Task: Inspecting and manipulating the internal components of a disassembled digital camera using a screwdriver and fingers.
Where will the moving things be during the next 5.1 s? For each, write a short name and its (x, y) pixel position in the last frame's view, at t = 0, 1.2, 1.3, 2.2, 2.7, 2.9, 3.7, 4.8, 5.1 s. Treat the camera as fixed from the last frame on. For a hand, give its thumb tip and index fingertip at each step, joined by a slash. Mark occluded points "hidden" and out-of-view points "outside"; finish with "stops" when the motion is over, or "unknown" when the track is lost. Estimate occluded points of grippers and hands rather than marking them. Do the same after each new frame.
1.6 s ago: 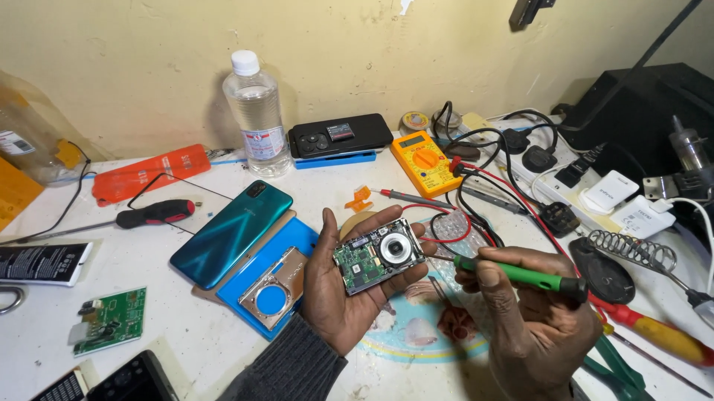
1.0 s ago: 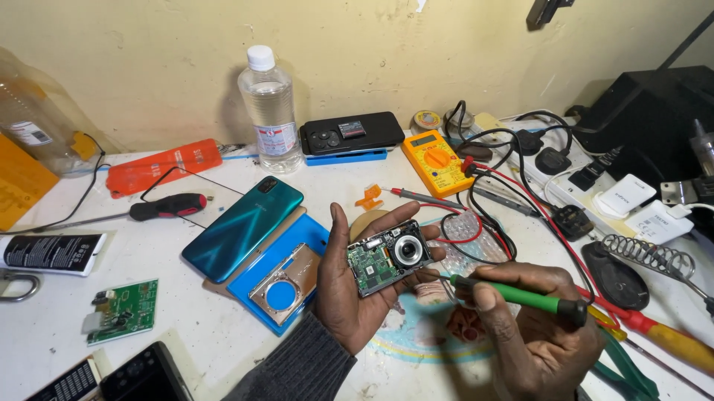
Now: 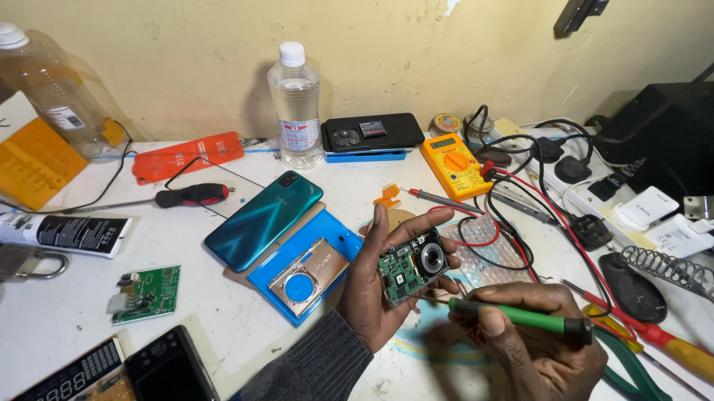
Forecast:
opened digital camera body: (413, 267) (408, 265) (406, 264) (379, 248) (380, 248) (381, 248) (383, 249) (389, 255) (399, 260)
green precision screwdriver: (511, 316) (470, 336) (470, 323) (450, 295) (447, 298) (450, 295) (452, 295) (465, 272) (477, 308)
left hand: (380, 209)/(452, 211) (381, 213)/(447, 215) (379, 212)/(442, 210) (355, 215)/(393, 195) (354, 215)/(393, 196) (356, 214)/(394, 195) (357, 215)/(396, 196) (355, 216)/(406, 200) (376, 222)/(416, 209)
right hand: (491, 311)/(490, 296) (440, 332)/(445, 318) (438, 328)/(478, 312) (454, 304)/(444, 289) (463, 296)/(451, 296) (459, 302)/(450, 295) (453, 306)/(451, 292) (478, 276)/(456, 266) (420, 313)/(452, 316)

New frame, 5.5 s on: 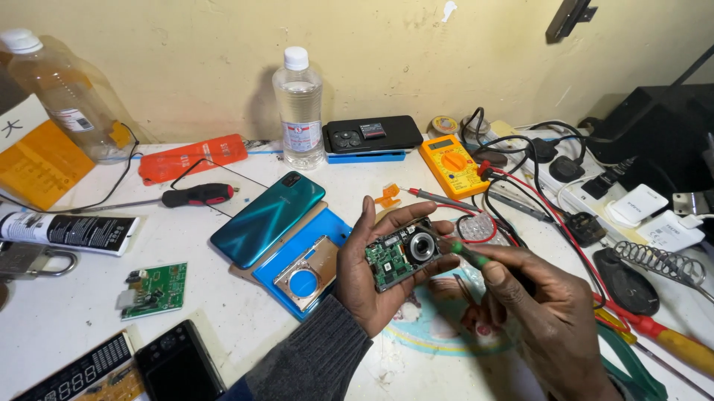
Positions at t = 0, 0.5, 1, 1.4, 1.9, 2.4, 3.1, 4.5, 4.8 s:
opened digital camera body: (404, 254) (408, 261) (408, 261) (409, 262) (411, 267) (406, 262) (404, 260) (447, 301) (446, 301)
green precision screwdriver: (477, 261) (456, 288) (450, 288) (446, 282) (439, 274) (447, 241) (437, 240) (459, 221) (456, 236)
left hand: (369, 199)/(434, 208) (377, 200)/(446, 218) (376, 201)/(448, 218) (382, 204)/(450, 221) (377, 206)/(450, 232) (368, 203)/(439, 225) (360, 200)/(437, 220) (434, 245)/(486, 270) (434, 251)/(479, 267)
right hand: (489, 270)/(469, 250) (464, 301)/(463, 274) (460, 301)/(454, 275) (471, 307)/(452, 286) (472, 274)/(444, 273) (450, 253)/(436, 243) (434, 235)/(443, 233) (468, 226)/(452, 224) (472, 241)/(428, 233)

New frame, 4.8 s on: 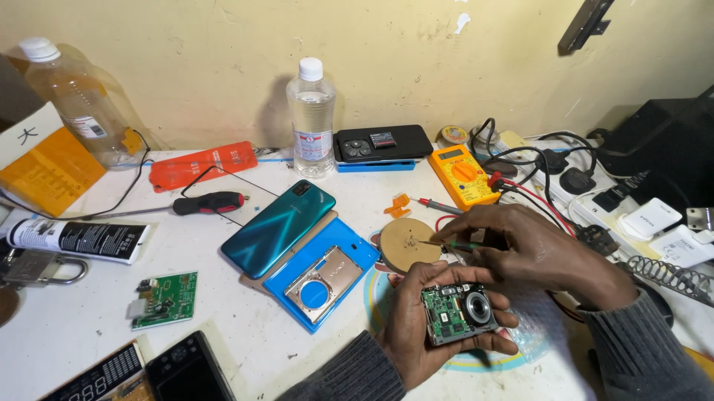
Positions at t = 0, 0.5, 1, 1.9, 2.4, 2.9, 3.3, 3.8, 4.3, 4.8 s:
opened digital camera body: (459, 312) (445, 304) (428, 284) (422, 279) (420, 281) (422, 281) (423, 281) (428, 285) (427, 276) (410, 259)
green precision screwdriver: (469, 246) (473, 248) (503, 231) (471, 329) (467, 327) (473, 324) (500, 311) (491, 276) (482, 291) (498, 261)
left hand: (446, 261)/(492, 278) (424, 253)/(472, 272) (417, 240)/(462, 247) (412, 236)/(456, 235) (412, 237)/(456, 235) (415, 240)/(455, 240) (415, 239)/(455, 239) (431, 252)/(458, 233) (427, 252)/(425, 236) (441, 264)/(412, 230)
right hand: (485, 252)/(440, 242) (466, 256)/(426, 245) (508, 240)/(485, 220) (474, 328)/(469, 320) (475, 326)/(467, 319) (477, 332)/(476, 313) (501, 316)/(499, 303) (501, 287)/(486, 266) (443, 309)/(469, 301) (511, 272)/(491, 254)

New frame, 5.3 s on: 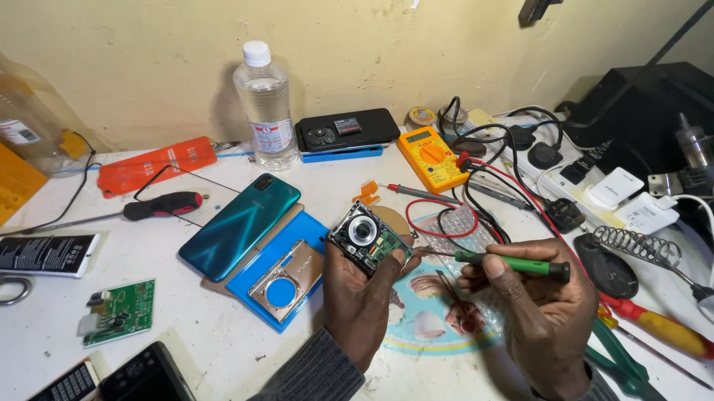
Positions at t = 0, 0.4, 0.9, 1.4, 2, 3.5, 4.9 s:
opened digital camera body: (370, 239) (369, 240) (367, 240) (368, 242) (360, 238) (366, 243) (403, 252)
green precision screwdriver: (496, 262) (486, 264) (478, 264) (465, 260) (465, 253) (467, 247) (477, 233)
left hand: (397, 250)/(364, 211) (396, 250)/(363, 212) (396, 249)/(363, 211) (392, 250)/(366, 221) (387, 245)/(359, 223) (384, 258)/(370, 238) (370, 223)/(404, 189)
right hand: (490, 260)/(492, 253) (478, 266)/(485, 254) (474, 267)/(481, 254) (470, 259)/(473, 252) (463, 264)/(469, 245) (464, 249)/(467, 243) (487, 244)/(476, 231)

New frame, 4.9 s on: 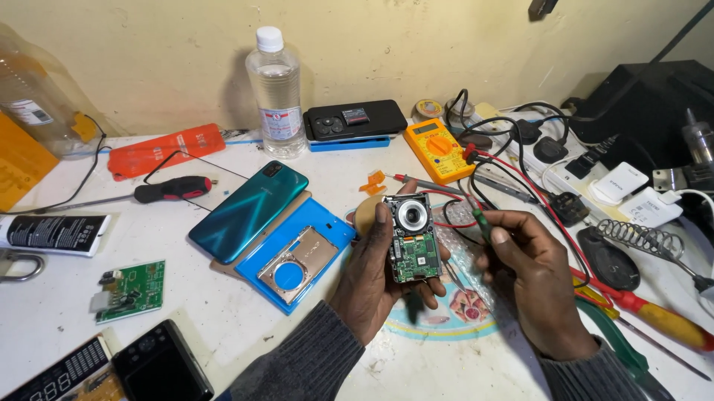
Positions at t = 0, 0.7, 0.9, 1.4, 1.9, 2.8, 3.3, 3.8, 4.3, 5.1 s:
green precision screwdriver: (483, 223) (491, 289) (488, 291) (442, 301) (475, 306) (468, 275) (467, 288) (454, 309) (497, 257) (494, 247)
left hand: (382, 207)/(414, 177) (383, 222)/(398, 235) (386, 220)/(404, 232) (388, 222)/(406, 235) (388, 259)/(392, 211) (402, 257)/(395, 212) (396, 265)/(402, 221) (384, 261)/(393, 215) (383, 210)/(423, 195) (384, 215)/(416, 193)
right hand: (494, 234)/(482, 221) (427, 286)/(457, 305) (430, 286)/(471, 315) (447, 315)/(440, 308) (429, 280)/(460, 312) (445, 287)/(450, 300) (423, 289)/(454, 296) (435, 307)/(446, 318) (437, 277)/(476, 283) (435, 269)/(469, 275)

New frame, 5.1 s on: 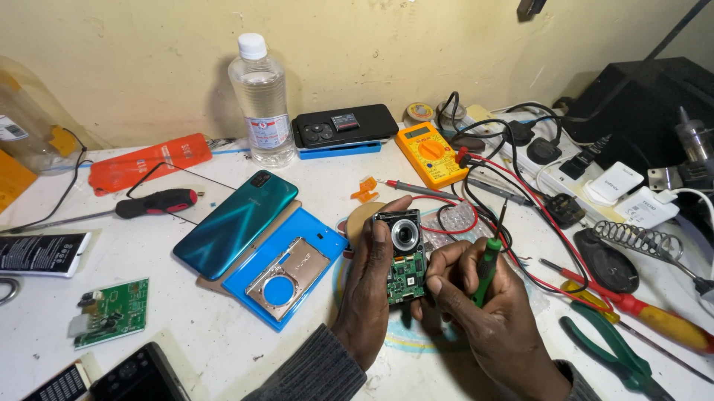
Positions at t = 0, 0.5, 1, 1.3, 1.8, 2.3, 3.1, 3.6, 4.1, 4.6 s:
opened digital camera body: (402, 256) (402, 258) (392, 257) (389, 257) (394, 246) (395, 247) (397, 244) (393, 242) (401, 243) (399, 244)
green precision screwdriver: (491, 254) (485, 264) (474, 236) (459, 248) stops
left hand: (375, 225)/(409, 200) (380, 240)/(402, 211) (382, 225)/(403, 228) (378, 229)/(391, 225) (392, 230)/(398, 231) (396, 227)/(400, 234) (396, 227)/(401, 224) (390, 222)/(396, 224) (397, 229)/(399, 210) (410, 239)/(380, 229)
right hand: (430, 279)/(466, 284) (420, 284)/(440, 278) (459, 245)/(468, 259) (466, 257)/(463, 242) (450, 287)/(453, 287) (456, 289)/(462, 293) (450, 287)/(452, 282) (451, 285)/(451, 285) (446, 283)/(453, 286) (461, 287)/(458, 275)

